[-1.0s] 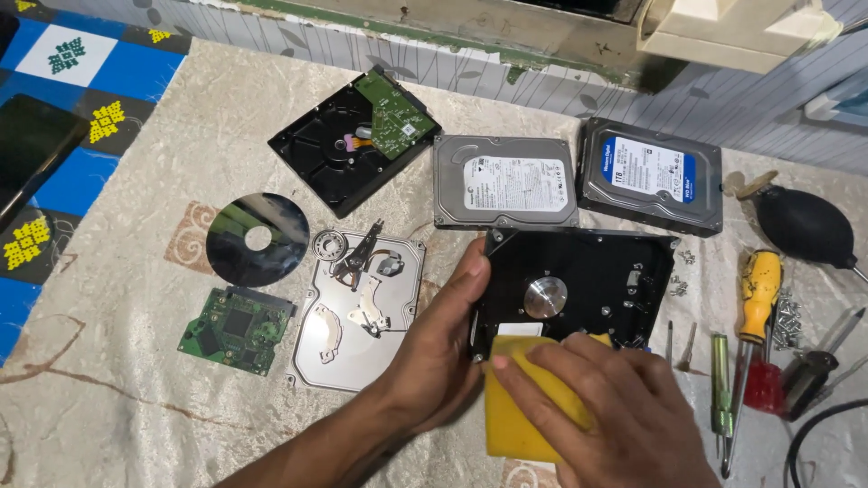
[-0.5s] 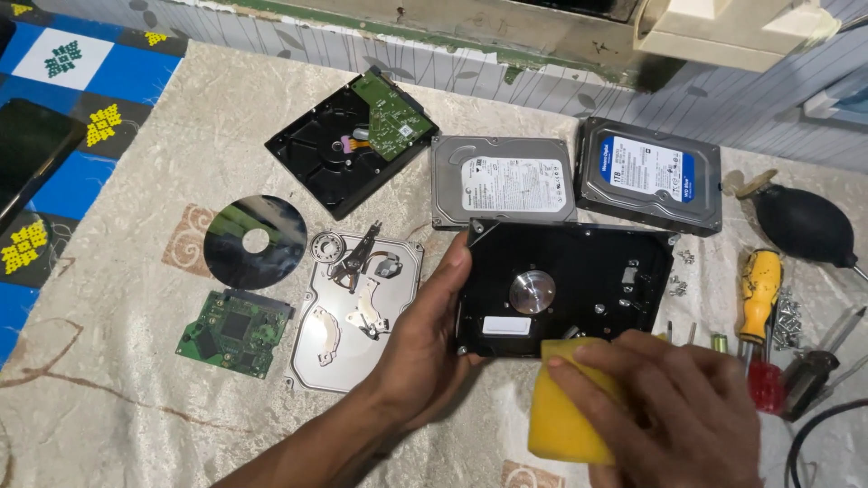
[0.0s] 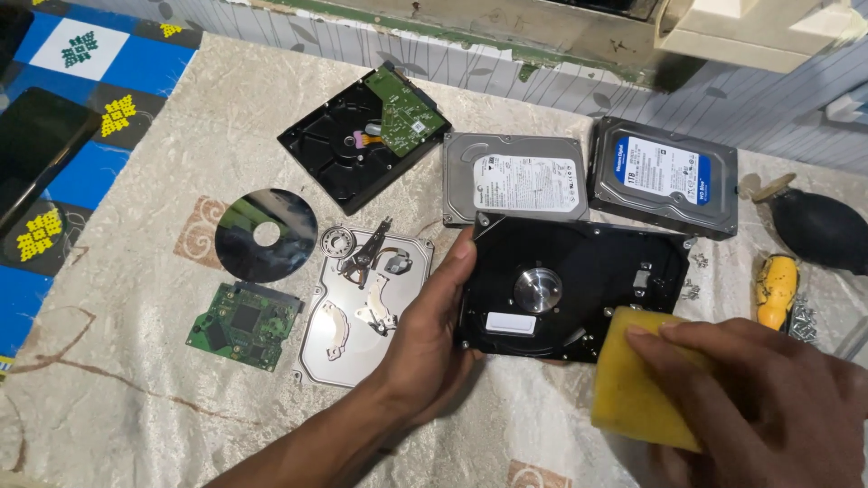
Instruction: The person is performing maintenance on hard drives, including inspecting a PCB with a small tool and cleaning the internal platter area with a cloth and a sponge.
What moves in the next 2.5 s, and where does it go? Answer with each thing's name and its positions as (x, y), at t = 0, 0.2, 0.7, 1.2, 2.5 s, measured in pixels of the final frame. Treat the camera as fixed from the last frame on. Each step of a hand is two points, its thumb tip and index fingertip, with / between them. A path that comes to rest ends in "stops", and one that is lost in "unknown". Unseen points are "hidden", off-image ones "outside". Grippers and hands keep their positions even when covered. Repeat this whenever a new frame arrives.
open black hard drive casing: (572, 289) (581, 294) (562, 292) (563, 293) (587, 330)
yellow sponge: (654, 380) (556, 398) (740, 363) (582, 391) (602, 350)
left hand: (468, 245)/(503, 216) (475, 247)/(528, 224) (464, 240)/(518, 224) (467, 242)/(522, 236) (502, 277)/(552, 261)
right hand: (629, 416)/(632, 335) (580, 418)/(542, 351) (722, 379)/(741, 303) (596, 429)/(580, 340) (628, 358)/(629, 299)

